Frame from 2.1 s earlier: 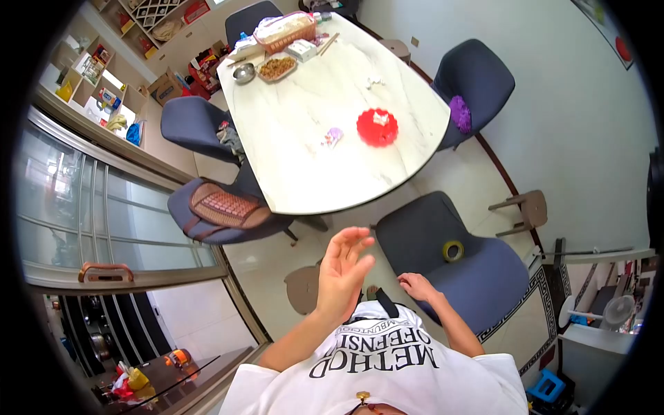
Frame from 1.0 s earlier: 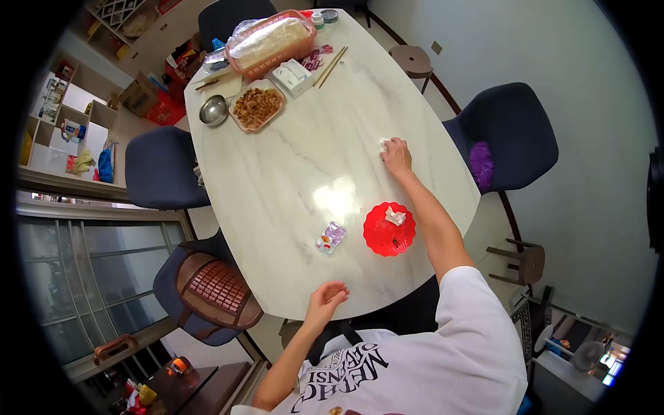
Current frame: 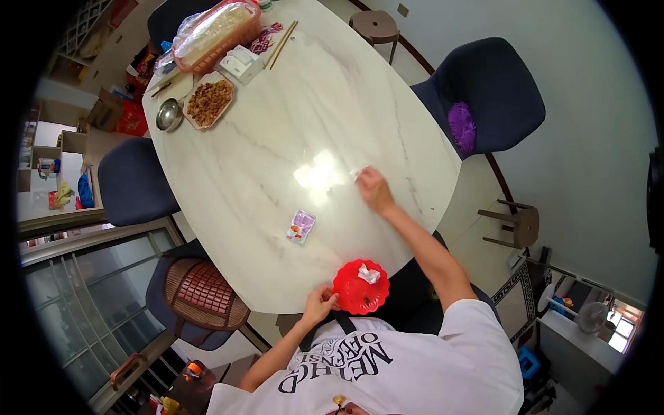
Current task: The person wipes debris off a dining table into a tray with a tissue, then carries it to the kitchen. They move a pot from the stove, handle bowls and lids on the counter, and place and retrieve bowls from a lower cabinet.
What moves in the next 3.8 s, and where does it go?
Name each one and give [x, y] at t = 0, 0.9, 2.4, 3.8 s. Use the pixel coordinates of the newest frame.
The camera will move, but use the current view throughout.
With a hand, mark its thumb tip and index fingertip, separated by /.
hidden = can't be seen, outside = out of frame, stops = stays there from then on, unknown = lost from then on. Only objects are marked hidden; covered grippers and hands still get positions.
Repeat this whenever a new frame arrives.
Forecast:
red scalloped plastic tray: [361, 287] [365, 319] [344, 311] [320, 316]
crumpled white tissue: [356, 174] [368, 220] [309, 247] [274, 259]
left hand: [336, 294]/[337, 291] [343, 326]/[343, 325] [327, 317]/[326, 315] [307, 329]/[306, 325]
right hand: [363, 181]/[360, 179] [378, 225]/[376, 221] [316, 253]/[308, 251] [284, 270]/[274, 267]

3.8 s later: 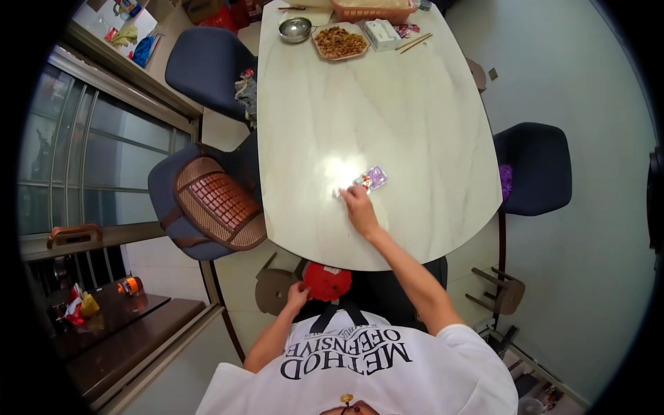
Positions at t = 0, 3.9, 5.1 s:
red scalloped plastic tray: [327, 280] [307, 287] [324, 282]
crumpled white tissue: [339, 193] [415, 61] [360, 153]
small purple packet: [371, 179] [407, 186] [407, 186]
right hand: [349, 204]/[343, 197] [418, 63]/[415, 57] [367, 158]/[362, 152]

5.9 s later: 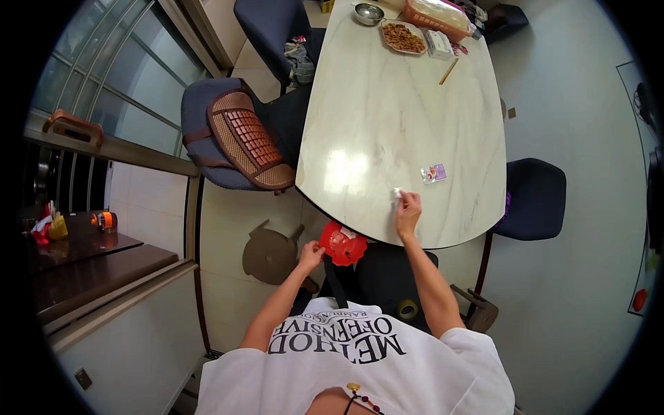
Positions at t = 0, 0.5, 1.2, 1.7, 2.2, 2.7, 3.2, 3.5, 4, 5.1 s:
red scalloped plastic tray: [343, 243] [334, 243] [334, 247] [329, 247] [326, 246] [327, 244] [322, 245] [319, 244] [316, 241] [222, 321]
crumpled white tissue: [397, 194] [345, 208] [385, 196] [382, 191] [376, 189] [396, 171] [451, 112] [404, 68] [326, 89] [209, 339]
left hand: [324, 247]/[322, 245] [317, 247]/[315, 244] [314, 253]/[312, 249] [309, 254]/[308, 250] [306, 250]/[304, 247] [310, 248]/[308, 245] [310, 248]/[308, 244] [311, 249]/[308, 245] [304, 250]/[301, 248] [224, 335]/[225, 332]
right hand: [402, 199]/[402, 193] [352, 211]/[348, 205] [390, 198]/[387, 193] [386, 196]/[385, 183] [377, 201]/[379, 186] [403, 175]/[401, 172] [451, 112]/[452, 113] [405, 68]/[407, 71] [334, 88]/[329, 85] [215, 336]/[203, 333]

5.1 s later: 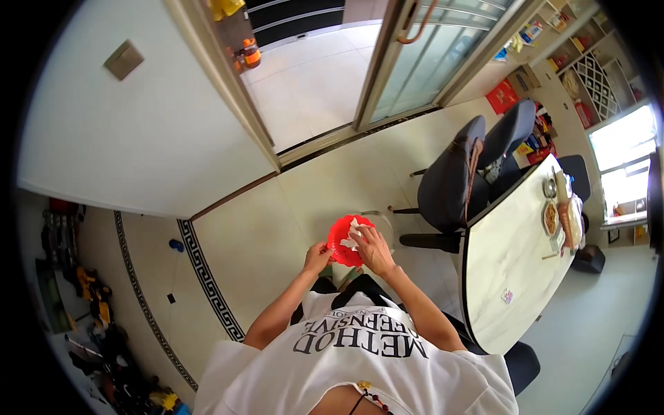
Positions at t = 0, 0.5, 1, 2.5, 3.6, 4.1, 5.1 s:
red scalloped plastic tray: [350, 241] [319, 231] [326, 165] [375, 12] outside outside outside
crumpled white tissue: [351, 241] [317, 239] [323, 174] [370, 13] outside outside hidden
left hand: [333, 249]/[333, 248] [300, 246]/[301, 246] [304, 177]/[307, 181] [351, 8]/[351, 6] outside stops
right hand: [362, 246]/[356, 233] [343, 228]/[345, 222] [346, 165]/[344, 170] [383, 14]/[380, 16] outside outside outside

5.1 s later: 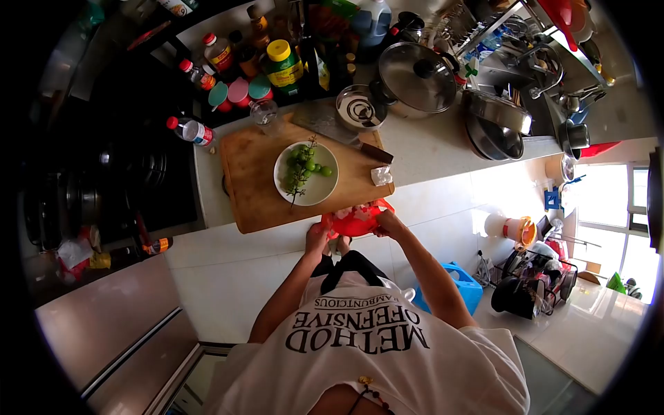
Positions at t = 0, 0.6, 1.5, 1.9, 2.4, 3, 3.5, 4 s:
red scalloped plastic tray: [355, 222] [348, 226] [340, 228] [344, 231] [344, 233] [346, 239] [338, 251] [348, 223]
left hand: [328, 222]/[328, 225] [341, 236]/[348, 235] [348, 243]/[351, 232] [349, 244]/[350, 231] [349, 243]/[348, 230] [341, 253]/[342, 237] [329, 263]/[328, 245] [336, 248]/[336, 231]
right hand: [374, 217]/[369, 222] [381, 182]/[383, 173] [353, 234]/[353, 233] [349, 230]/[348, 230] [355, 238]/[359, 237] [355, 224]/[349, 221] [352, 218]/[346, 214] [390, 230]/[379, 234]

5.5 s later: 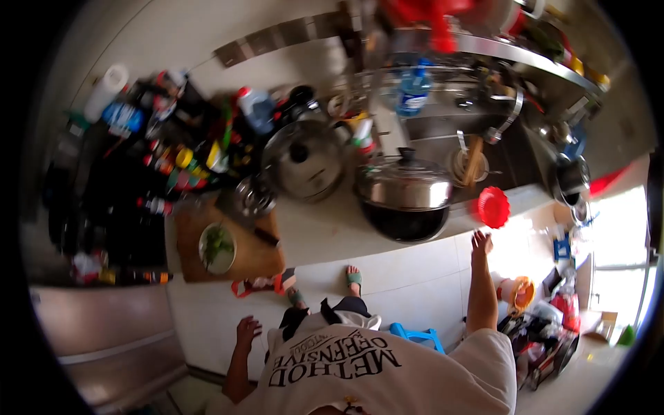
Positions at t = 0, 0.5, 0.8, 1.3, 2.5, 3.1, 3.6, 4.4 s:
small bin with red plastic bag: [262, 284] [262, 284] [256, 286] [240, 293] [244, 287] [249, 285] [258, 284] [258, 284]
left hand: [255, 323]/[252, 317] [240, 295]/[233, 292] [237, 280]/[241, 280] [234, 300]/[240, 302] [229, 288]/[233, 284] [234, 292]/[238, 286] [236, 318]/[236, 314] [150, 346]/[153, 337]
right hand: [491, 232]/[485, 232] [331, 288]/[331, 292] [277, 283]/[284, 284] [258, 301]/[262, 307] [256, 298]/[251, 293] [259, 289]/[261, 286] [278, 301]/[274, 296] [157, 336]/[154, 333]

